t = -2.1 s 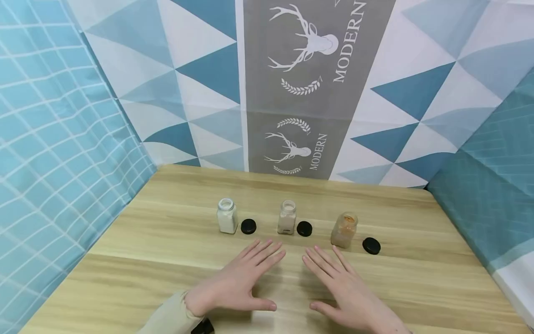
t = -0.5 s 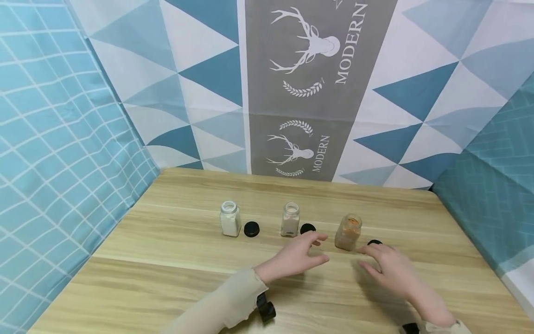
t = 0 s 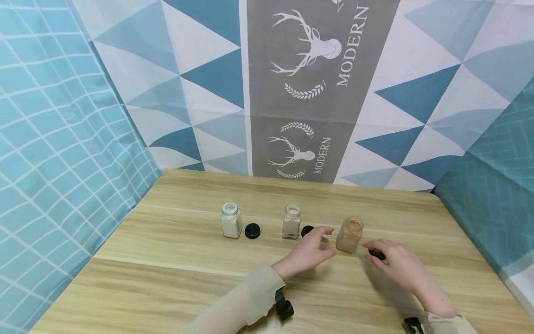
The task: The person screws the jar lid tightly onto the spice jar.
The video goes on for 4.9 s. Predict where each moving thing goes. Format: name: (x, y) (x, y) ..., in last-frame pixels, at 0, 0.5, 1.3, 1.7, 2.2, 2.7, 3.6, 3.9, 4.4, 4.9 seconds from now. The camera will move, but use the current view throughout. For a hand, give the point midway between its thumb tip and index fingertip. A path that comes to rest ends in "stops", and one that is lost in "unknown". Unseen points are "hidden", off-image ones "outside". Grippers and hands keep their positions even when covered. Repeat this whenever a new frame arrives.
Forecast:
black round jar lid: (377, 252) (377, 252) (376, 251) (376, 251) (374, 250) (371, 242) (372, 226) (368, 223) (364, 221) (363, 219)
left hand: (333, 242) (336, 238) (337, 237) (341, 236) stops
right hand: (363, 254) (365, 251) (369, 253) (371, 254) (371, 250) (367, 239) (372, 223) (369, 219) (365, 217) (363, 216)

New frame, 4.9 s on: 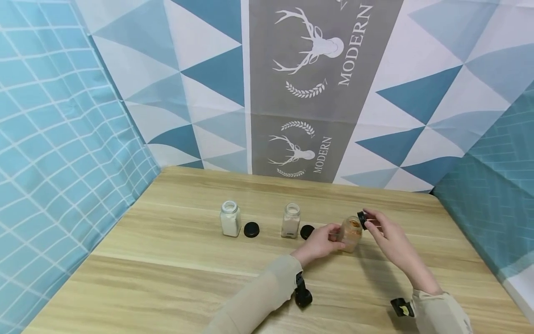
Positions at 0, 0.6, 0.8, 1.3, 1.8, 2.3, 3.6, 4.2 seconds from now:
right hand: (363, 216) (355, 218) (353, 219) (351, 221) (353, 222) (359, 225) (353, 227) (351, 225)

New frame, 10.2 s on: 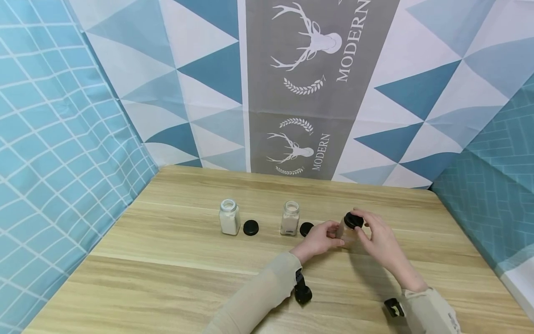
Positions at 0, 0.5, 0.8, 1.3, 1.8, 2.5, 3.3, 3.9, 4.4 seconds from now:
left hand: (341, 235) (340, 235) (341, 235) (342, 237) (341, 237) (332, 243) (302, 246) (277, 230) (279, 217)
right hand: (352, 221) (352, 222) (353, 224) (354, 226) (354, 225) (350, 222) (333, 222) (316, 221) (302, 222)

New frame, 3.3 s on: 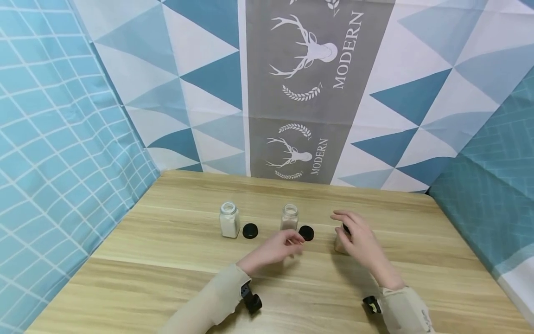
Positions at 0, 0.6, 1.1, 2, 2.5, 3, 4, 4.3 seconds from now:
black round jar lid: (306, 233) (306, 233) (306, 233) (305, 232) (304, 231) (306, 223) (302, 206) (298, 203)
left hand: (300, 248) (276, 232) (278, 220) stops
right hand: (331, 223) (314, 222) (301, 224) (299, 233) (299, 229) (302, 220) (300, 202) (295, 200)

